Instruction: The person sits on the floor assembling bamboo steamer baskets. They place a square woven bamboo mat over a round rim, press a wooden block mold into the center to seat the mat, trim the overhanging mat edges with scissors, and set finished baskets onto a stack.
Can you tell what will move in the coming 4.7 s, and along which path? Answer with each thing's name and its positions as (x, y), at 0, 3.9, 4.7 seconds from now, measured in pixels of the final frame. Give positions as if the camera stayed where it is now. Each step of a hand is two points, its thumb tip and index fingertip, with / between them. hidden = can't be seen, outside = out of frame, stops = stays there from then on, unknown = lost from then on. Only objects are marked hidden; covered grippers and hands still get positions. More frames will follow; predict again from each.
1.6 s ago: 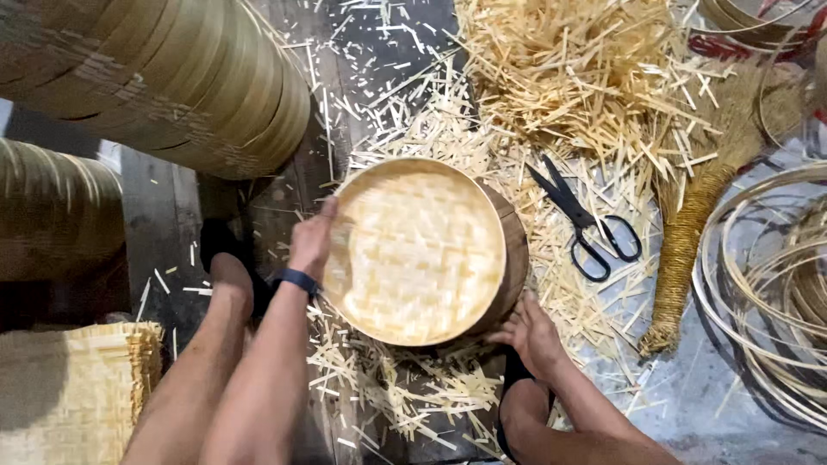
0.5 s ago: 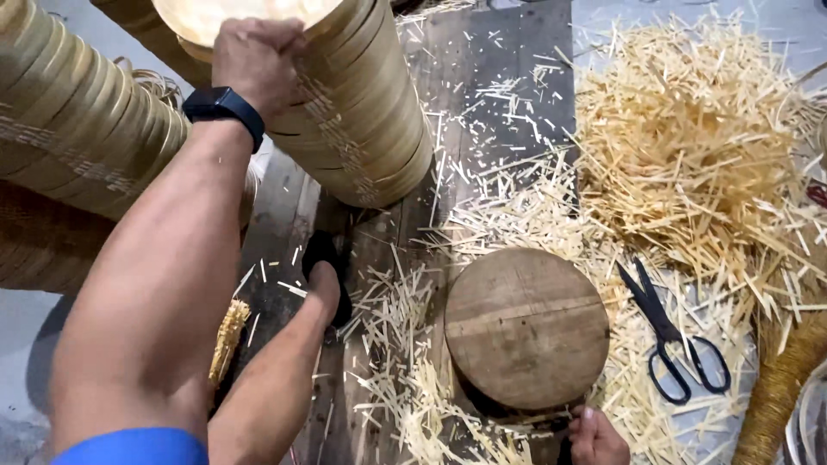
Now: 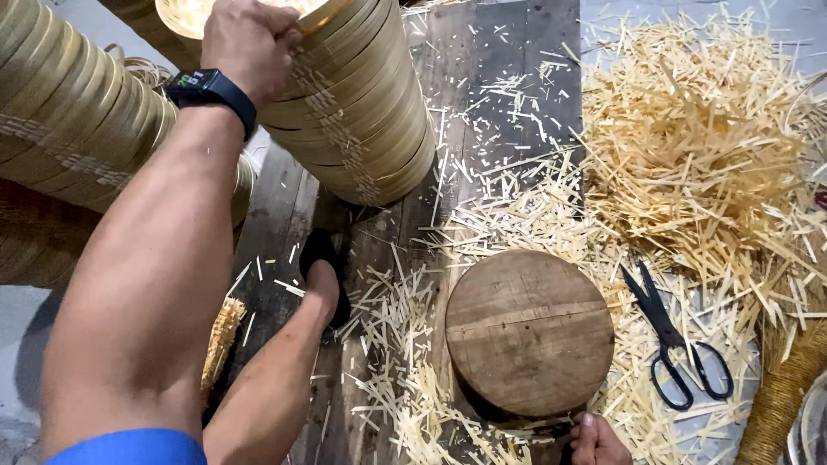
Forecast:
red plastic tie ribbon: hidden (121, 353) (392, 437)
stack of square woven mats: (222, 338) (205, 296) (232, 296)
left hand: (291, 35)/(298, 23) (292, 354)/(253, 330) (704, 329)/(725, 285)
right hand: (589, 417)/(578, 418) (622, 397)/(619, 382) (543, 370)/(525, 334)

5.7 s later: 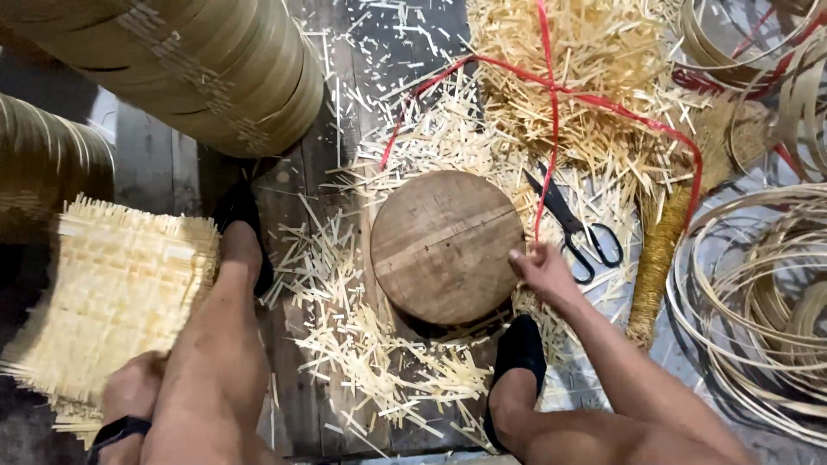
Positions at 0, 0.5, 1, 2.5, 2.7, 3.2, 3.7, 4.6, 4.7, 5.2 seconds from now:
square woven bamboo mat: (114, 297) (62, 224) outside (451, 242) (447, 240) (445, 225) (449, 229) (456, 253) (440, 246) (440, 246)
thin bamboo hoop: hidden hidden hidden hidden hidden hidden hidden outside outside (725, 214)
left hand: (138, 327)/(110, 308) outside (32, 422)/(31, 406) (408, 280)/(388, 267) (373, 259)/(362, 258) (401, 262)/(391, 257) (373, 255)/(362, 250) (363, 248)/(309, 236) (354, 243)/(298, 234) (362, 170)/(361, 150)
right hand: (512, 253)/(530, 249) (510, 253)/(517, 245) (538, 284)/(539, 283) (524, 257)/(524, 251) (517, 256)/(522, 255) (449, 279)/(447, 243) (456, 276)/(456, 237) outside outside outside/(794, 303)

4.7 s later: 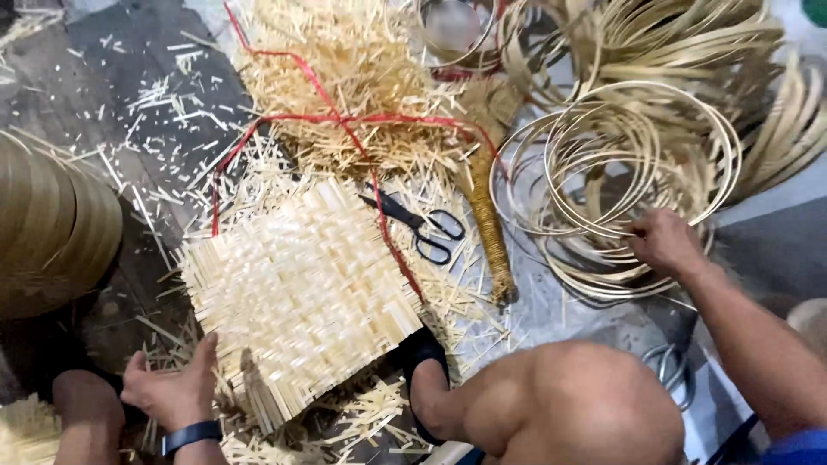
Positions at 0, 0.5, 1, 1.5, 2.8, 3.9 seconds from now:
thin bamboo hoop: (642, 158) (464, 169) (307, 268) (302, 297) (307, 290) (301, 283)
left hand: (211, 336)/(138, 360) (149, 262)/(147, 243) (145, 287)/(191, 280) (143, 286)/(164, 310) (239, 345)/(231, 344) (229, 256)/(205, 247)
right hand: (627, 238)/(628, 229) (559, 223)/(530, 209) (387, 184)/(363, 162) (373, 201)/(358, 185) (363, 247)/(368, 236) (315, 348)/(301, 293)

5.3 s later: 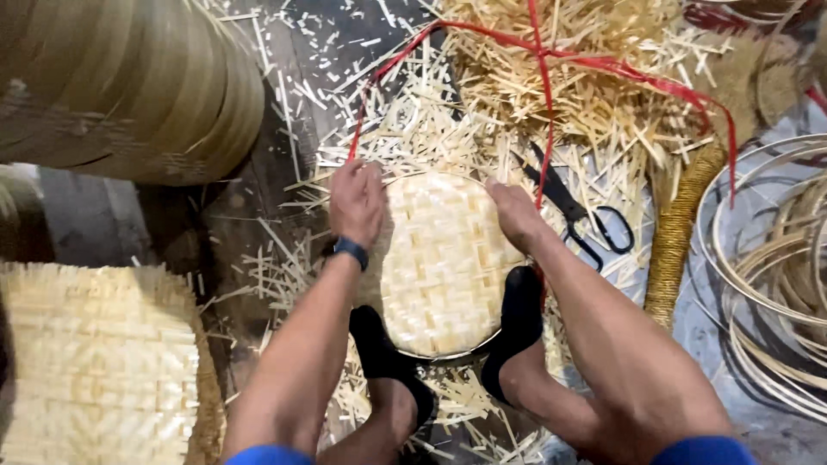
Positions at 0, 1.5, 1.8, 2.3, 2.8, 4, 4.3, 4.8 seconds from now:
round wooden block mold: hidden hidden (432, 279) (435, 248) (422, 276) (417, 280) (418, 291) (414, 287)
black scissors: (578, 213) (578, 213) (578, 213) (566, 194) (565, 254) (529, 240) stops
square woven bamboo mat: (439, 262) (415, 261) (426, 357) (426, 163) (417, 192) (415, 197) (420, 205) (411, 201)
thin bamboo hoop: (442, 265) (416, 263) (432, 279) (435, 251) (422, 276) (417, 280) (418, 291) (414, 287)
left hand: (379, 179)/(379, 191) (304, 272)/(338, 261) (324, 262)/(354, 254) (456, 251)/(389, 224) (479, 267)/(409, 226) (472, 302)/(434, 240) (463, 317)/(438, 248) (458, 330)/(451, 259)
right hand: (487, 181)/(487, 204) (538, 236)/(504, 241) (540, 243)/(512, 254) (558, 245)/(588, 216) (554, 289)/(559, 283) (537, 268)/(568, 258) (545, 252)/(566, 255) (552, 258)/(568, 255)

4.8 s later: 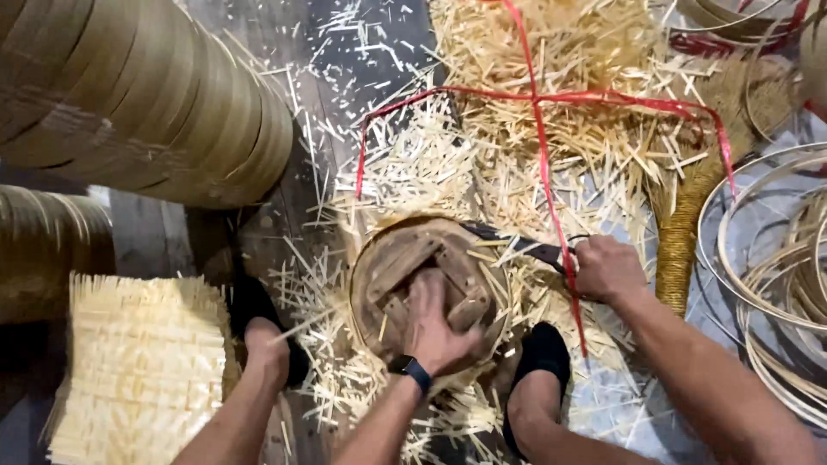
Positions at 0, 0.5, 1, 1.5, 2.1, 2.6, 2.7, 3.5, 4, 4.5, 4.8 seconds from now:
black scissors: (540, 252) (533, 249) (535, 257) (529, 249) (500, 240) (497, 246) (497, 241) (494, 239) (487, 242) (484, 236) (522, 248)
left hand: (473, 339)/(462, 270) (496, 311)/(445, 265) (492, 312)/(442, 267) (482, 334)/(445, 276) (468, 359)/(457, 295) (481, 298)/(411, 261) (478, 302)/(413, 259) (457, 351)/(452, 278) (478, 302)/(419, 269) (475, 331)/(433, 276) (458, 360)/(440, 289)
right hand: (563, 267)/(580, 264) (548, 273)/(567, 265) (555, 281)/(578, 277) (550, 266)/(570, 258) (514, 254)/(546, 243) (508, 264)/(538, 246) (517, 263)/(541, 252) (508, 261)/(542, 250) (511, 255)/(531, 238) (518, 248)/(534, 236) (547, 253)/(565, 246)

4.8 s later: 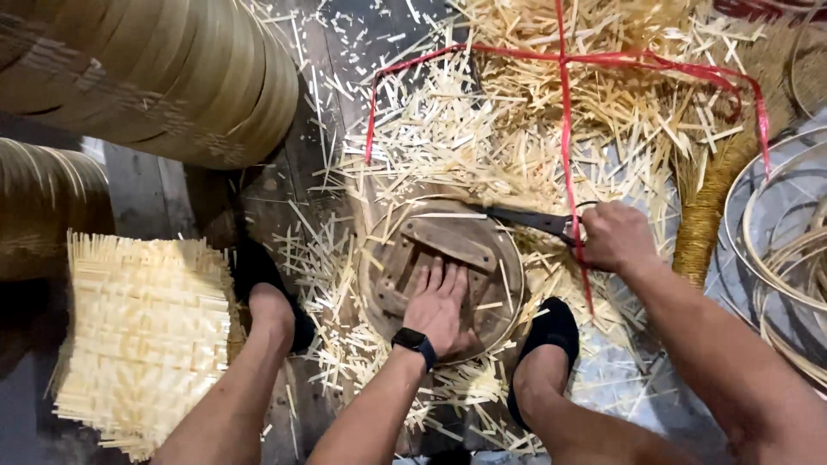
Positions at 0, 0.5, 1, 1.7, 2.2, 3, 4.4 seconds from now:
round wooden block mold: (441, 279) (438, 282) (441, 288) (453, 293) (444, 279) (449, 271) (548, 302)
black scissors: (545, 223) (547, 226) (578, 182) (619, 205) stops
thin bamboo hoop: (441, 279) (438, 282) (441, 288) (451, 292) (444, 279) (449, 274) (376, 225)
left hand: (473, 334)/(459, 262) (441, 340)/(459, 287) (449, 345)/(469, 287) (489, 217)/(473, 217) (396, 219)/(376, 208) (376, 280)/(376, 287) (295, 236)/(306, 233)
right hand: (573, 230)/(592, 224) (577, 235)/(595, 228) (597, 220)/(615, 217) (524, 277)/(529, 275) (524, 297)/(531, 298) (528, 284)/(531, 276) (600, 253)/(552, 243)

